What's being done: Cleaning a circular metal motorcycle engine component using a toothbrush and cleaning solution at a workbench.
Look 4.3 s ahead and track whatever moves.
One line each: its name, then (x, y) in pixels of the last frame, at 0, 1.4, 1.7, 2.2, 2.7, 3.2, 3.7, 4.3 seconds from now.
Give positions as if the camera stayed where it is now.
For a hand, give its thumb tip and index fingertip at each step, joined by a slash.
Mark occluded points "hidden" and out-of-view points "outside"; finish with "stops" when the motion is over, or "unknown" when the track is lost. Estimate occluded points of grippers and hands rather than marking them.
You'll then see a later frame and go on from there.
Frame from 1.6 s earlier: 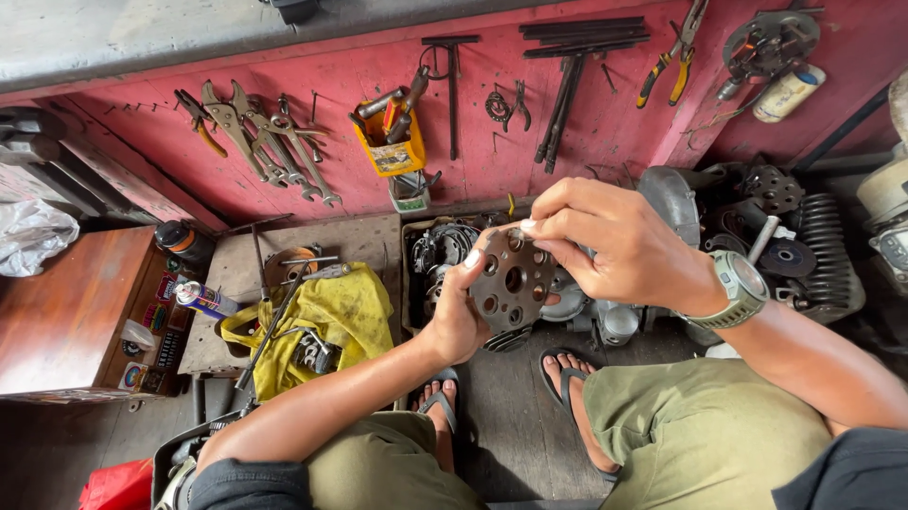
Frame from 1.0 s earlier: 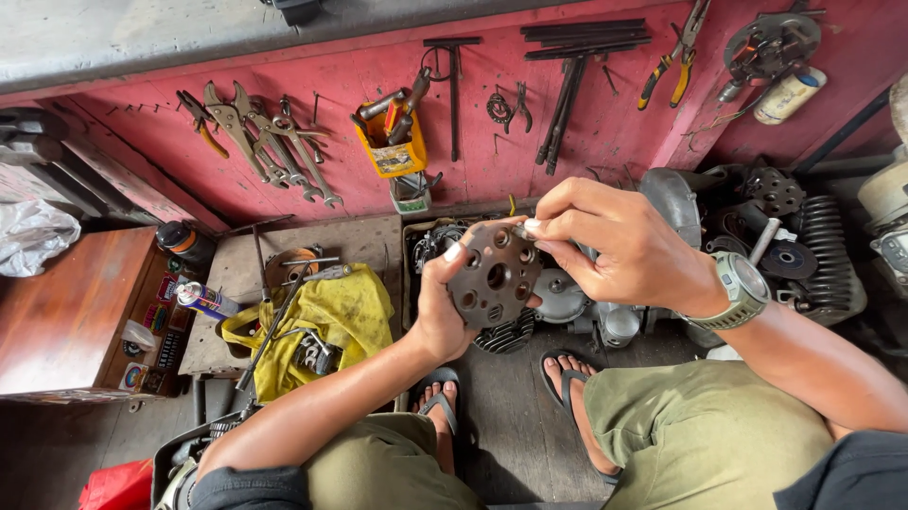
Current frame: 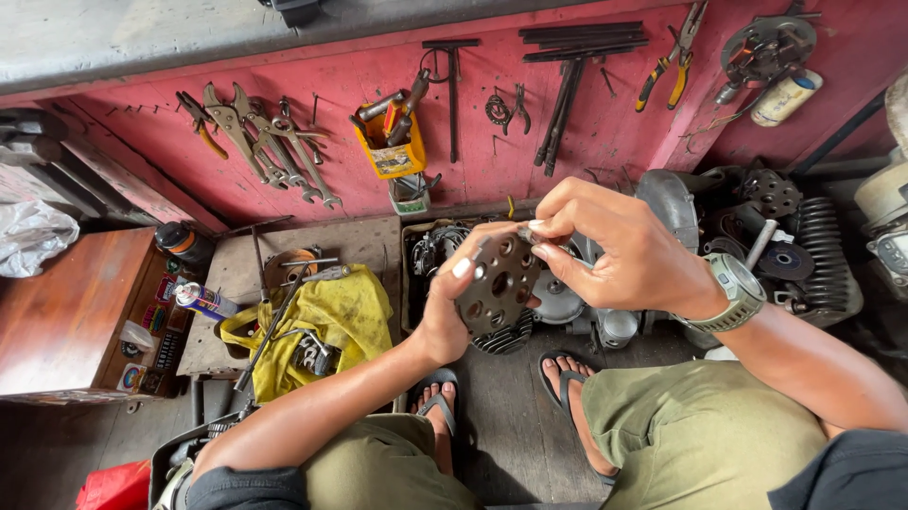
left hand: (470, 272)/(525, 236) (465, 265)/(521, 233) (468, 264)/(523, 234) (462, 258)/(519, 221) (473, 259)/(529, 222) (463, 256)/(519, 215) (456, 253)/(518, 213) (464, 256)/(524, 220)
right hand: (539, 241)/(547, 241) (537, 240)/(542, 241) (536, 242)/(541, 243) (534, 245)/(541, 244) (531, 248)/(539, 247) (530, 248)/(538, 248) (526, 250)/(537, 246) (529, 244)/(531, 251)

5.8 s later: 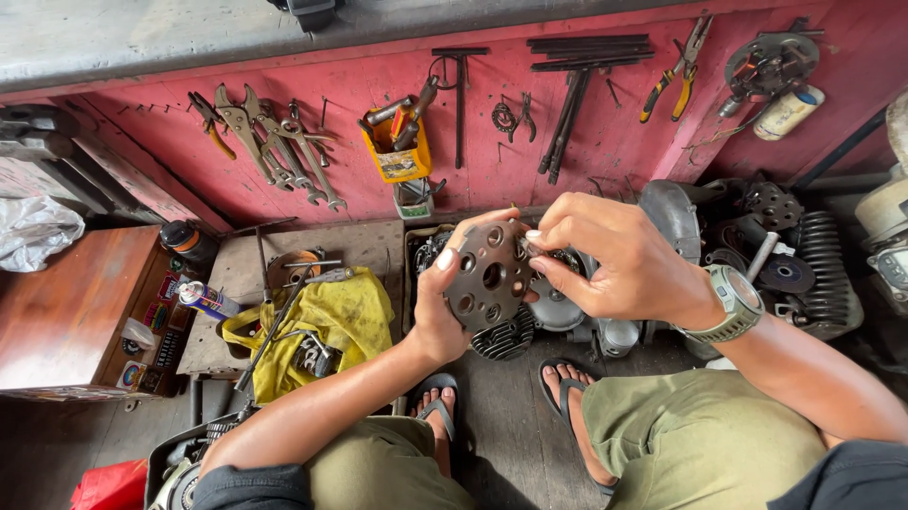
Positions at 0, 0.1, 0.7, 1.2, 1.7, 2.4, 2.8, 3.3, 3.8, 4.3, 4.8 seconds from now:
round metal clutch plate with holes: (490, 275) (492, 278) (492, 274) (499, 277) (495, 262) (491, 261) (497, 264) (488, 260) (482, 259) (493, 266) (479, 254)
left hand: (445, 253)/(512, 208) (453, 254)/(518, 212) (448, 256)/(512, 212) (452, 258)/(519, 212) (444, 264)/(503, 195) (431, 240)/(497, 200) (439, 241)/(506, 204) (417, 241)/(496, 199) (411, 241)/(492, 198) (431, 244)/(509, 204) (415, 231)/(489, 192)
right hand: (533, 252)/(540, 253) (536, 252)/(537, 258) (535, 250)/(534, 257) (536, 245)/(530, 255) (545, 234)/(536, 241) (539, 249)/(527, 240) (542, 248)/(526, 230) (541, 246)/(520, 226) (536, 248)/(519, 232) (537, 246)/(521, 222) (536, 244)/(518, 221)

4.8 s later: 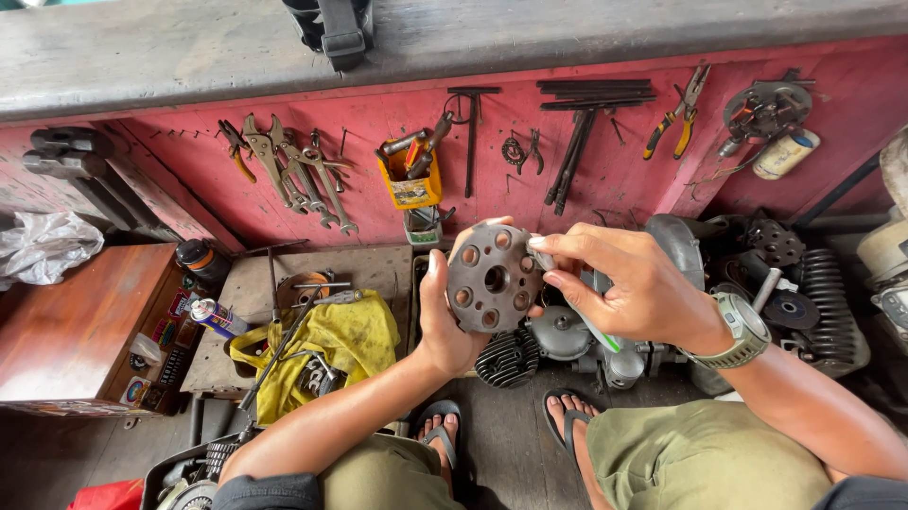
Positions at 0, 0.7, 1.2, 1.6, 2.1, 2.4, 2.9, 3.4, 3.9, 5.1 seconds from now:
round metal clutch plate with holes: (494, 279) (509, 292) (495, 283) (502, 289) (494, 283) (497, 285) (506, 294) (495, 286) (501, 291) (506, 295)
left hand: (434, 255)/(504, 220) (454, 259)/(524, 231) (436, 254)/(513, 227) (434, 256)/(519, 228) (430, 249)/(509, 221) (429, 251)/(516, 225) (445, 256)/(526, 234) (426, 253)/(513, 227) (434, 255)/(522, 231) (444, 257)/(525, 234)

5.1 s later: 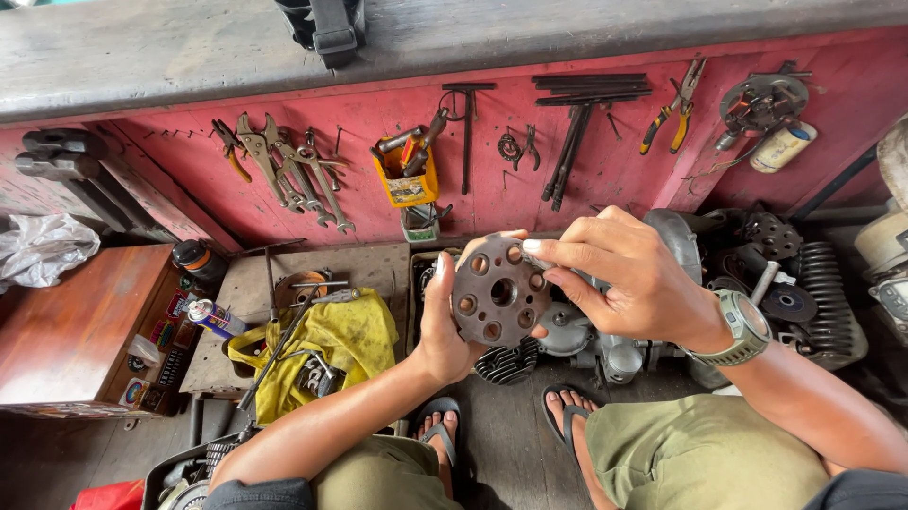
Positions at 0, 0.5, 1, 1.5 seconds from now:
left hand: (438, 255)/(520, 231) (420, 248)/(502, 221) (436, 252)/(517, 229) (427, 250)/(504, 226)

